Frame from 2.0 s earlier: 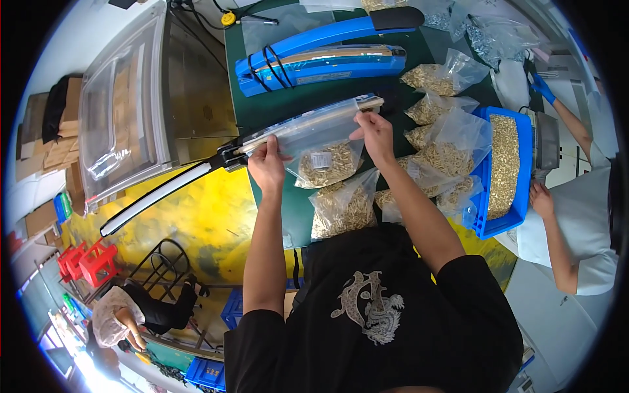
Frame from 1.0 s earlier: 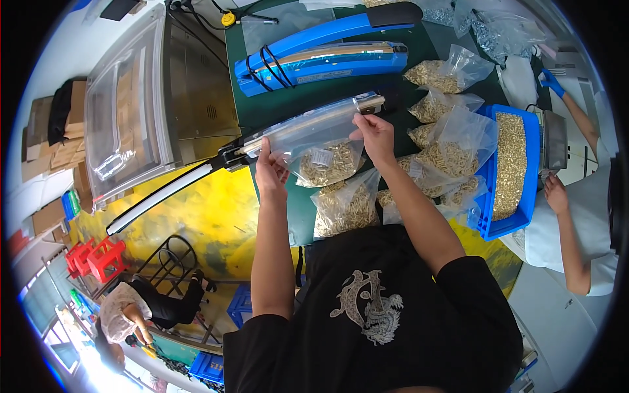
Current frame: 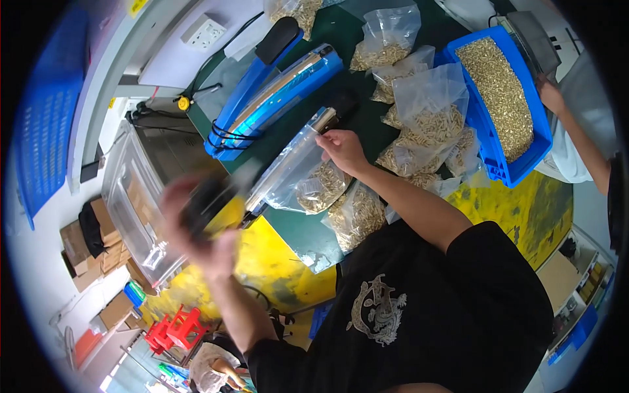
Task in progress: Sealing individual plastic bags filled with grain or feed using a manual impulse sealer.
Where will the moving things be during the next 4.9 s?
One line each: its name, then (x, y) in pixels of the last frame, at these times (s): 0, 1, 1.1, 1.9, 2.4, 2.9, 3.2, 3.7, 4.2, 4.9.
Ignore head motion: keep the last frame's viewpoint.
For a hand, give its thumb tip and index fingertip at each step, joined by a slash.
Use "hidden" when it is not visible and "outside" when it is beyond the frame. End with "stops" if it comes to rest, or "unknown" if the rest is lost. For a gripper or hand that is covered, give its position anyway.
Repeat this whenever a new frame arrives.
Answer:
black impulse sealer with lever arm: (214, 201) (318, 125) (318, 125) (212, 198) (201, 267) stops
clear labelled bag of grain: (314, 182) (318, 190) (318, 190) (314, 188) (305, 194) (305, 194) (305, 194) (305, 194) (300, 199) (305, 193)
left hand: (234, 222)/(198, 190) (332, 88)/(320, 104) (331, 88)/(319, 104) (212, 193)/(186, 184) (185, 312)/(186, 297) (266, 213)/(265, 211) (265, 211)/(262, 209) (297, 230)/(296, 227) (281, 189)/(284, 186) (291, 186)/(291, 184)
right hand: (317, 138)/(319, 146) (314, 175)/(319, 165) (314, 174)/(318, 165) (327, 179)/(329, 156) (275, 212)/(258, 183) (306, 178)/(295, 134) (302, 174)/(296, 129) (275, 214)/(252, 183) (313, 165)/(298, 126) (274, 176)/(271, 174)

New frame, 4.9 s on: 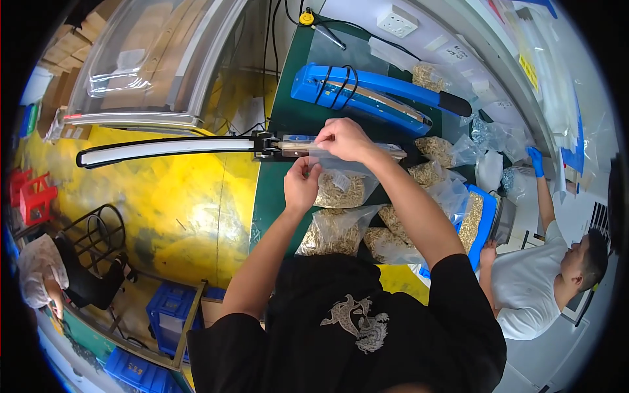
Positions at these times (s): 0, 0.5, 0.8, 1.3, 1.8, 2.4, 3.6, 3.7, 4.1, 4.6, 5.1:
clear labelled bag of grain: (342, 183) (343, 189) (341, 188) (400, 186) (480, 132) (443, 124) hidden hidden hidden hidden hidden
clear labelled bag of grain: hidden hidden hidden hidden hidden hidden (457, 207) (430, 206) (350, 195) stops
small clear bag of grain: (429, 77) (429, 77) (429, 77) (429, 77) (429, 77) (425, 84) (446, 126) stops
left hand: (319, 165)/(316, 163) (312, 167)/(311, 163) (309, 165)/(307, 165) (392, 174)/(382, 180) (478, 124)/(473, 122) (391, 193)/(395, 186) (362, 228)/(362, 220) (366, 220)/(367, 209) (334, 206)/(333, 187) (352, 200)/(354, 194) (348, 199)/(350, 196)
right hand: (322, 146)/(319, 141) (324, 167)/(325, 169) (336, 164)/(337, 156) (417, 180)/(415, 178) (494, 139)/(493, 140) (444, 90)/(444, 81) (484, 189)/(478, 202) (456, 193)/(451, 204) (359, 185)/(363, 200) (367, 204)/(367, 207) (375, 207)/(366, 202)

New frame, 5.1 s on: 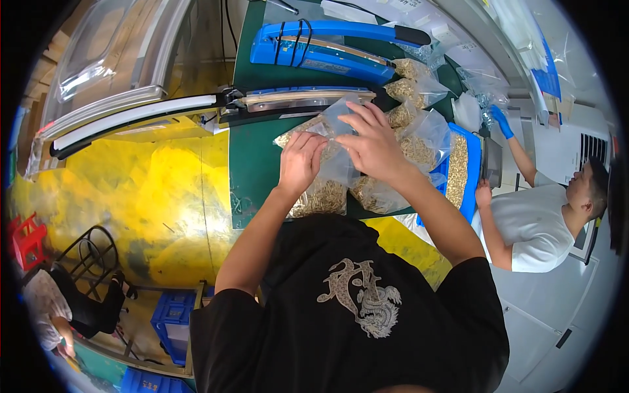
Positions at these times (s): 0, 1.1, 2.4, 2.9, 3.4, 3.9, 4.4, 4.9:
clear labelled bag of grain: (319, 138) (323, 140) (307, 142) (300, 142) (309, 138) stops
left hand: (323, 145)/(324, 141) (329, 144)/(329, 137) (263, 140)/(268, 140) (246, 137)/(252, 139) (267, 129)/(273, 138) (274, 106)/(276, 123) (268, 102)/(272, 121) (269, 100)/(272, 118)
right hand: (351, 145)/(340, 140) (336, 141)/(343, 139) (368, 148)/(362, 127) (339, 139)/(338, 129) (350, 124)/(348, 128) (350, 110)/(347, 114) (348, 105)/(343, 109) (348, 105)/(344, 109)

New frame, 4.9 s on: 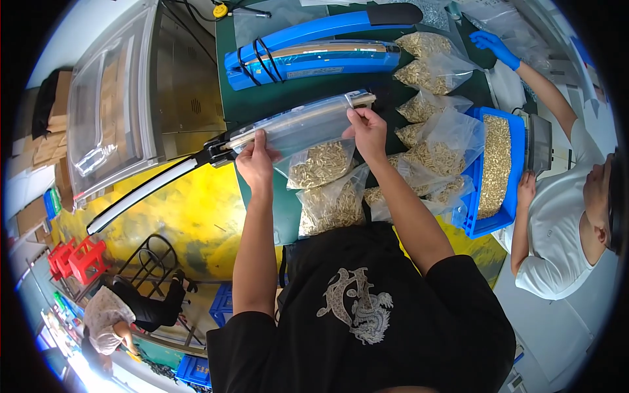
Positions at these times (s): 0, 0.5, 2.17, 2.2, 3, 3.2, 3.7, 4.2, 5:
black impulse sealer with lever arm: (143, 191) (143, 191) (338, 104) (338, 105) (314, 104) (284, 98) (144, 185) stops
left hand: (260, 129)/(270, 144) (252, 134)/(266, 146) (384, 77)/(371, 82) (384, 78)/(371, 83) (394, 95)/(381, 83) (360, 86)/(338, 53) (97, 242)/(102, 228) (279, 206)/(269, 195) (247, 136)/(247, 135)
right hand: (350, 111)/(348, 115) (349, 110)/(346, 113) (324, 138)/(326, 139) (325, 139)/(325, 140) (324, 144)/(341, 130) (330, 155)/(354, 128) (259, 153)/(270, 113) (319, 125)/(346, 93) (422, 232)/(423, 220)

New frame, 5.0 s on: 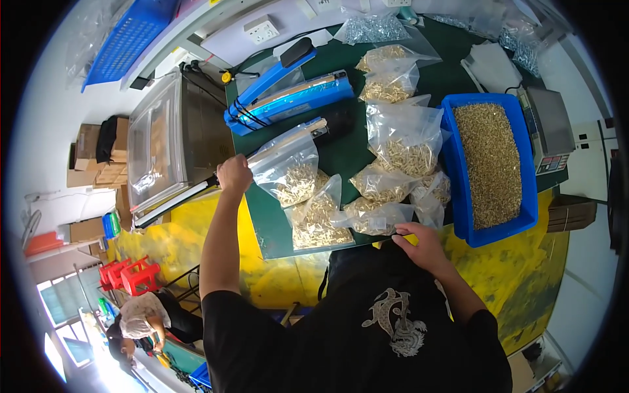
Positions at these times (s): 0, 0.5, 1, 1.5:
left hand: (245, 168)/(246, 168) (253, 205)/(245, 194) (252, 185)/(225, 182) (242, 175)/(220, 178)
right hand: (397, 239)/(399, 227) (353, 255)/(356, 242) (351, 236)/(356, 228) (338, 248)/(343, 244)

